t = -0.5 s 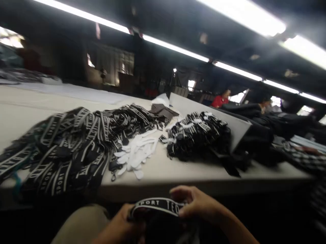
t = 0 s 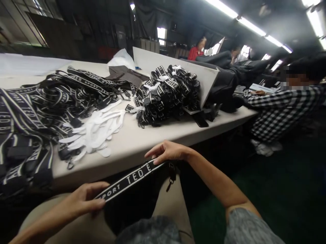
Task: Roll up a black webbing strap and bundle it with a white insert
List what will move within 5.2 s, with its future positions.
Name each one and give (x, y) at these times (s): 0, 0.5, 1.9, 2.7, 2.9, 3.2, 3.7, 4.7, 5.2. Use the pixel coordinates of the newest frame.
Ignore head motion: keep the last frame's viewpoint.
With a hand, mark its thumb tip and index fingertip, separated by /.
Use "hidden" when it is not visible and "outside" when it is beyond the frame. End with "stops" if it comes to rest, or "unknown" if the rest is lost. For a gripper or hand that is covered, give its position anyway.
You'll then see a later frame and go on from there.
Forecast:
black webbing strap with white lettering: (131, 180) (104, 171) (96, 138) (91, 166) (107, 180) (125, 172) (120, 159) (115, 158) (123, 155)
right hand: (155, 166)/(145, 157) (139, 187)/(123, 178) (127, 169)/(116, 174) (138, 177)/(137, 179) (144, 170)/(145, 172) (131, 170)/(129, 173) (119, 161)/(122, 160) (112, 167)/(115, 165) unknown

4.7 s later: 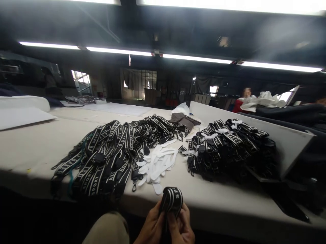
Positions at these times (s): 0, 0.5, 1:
black webbing strap with white lettering: (172, 201) (183, 204) (197, 207)

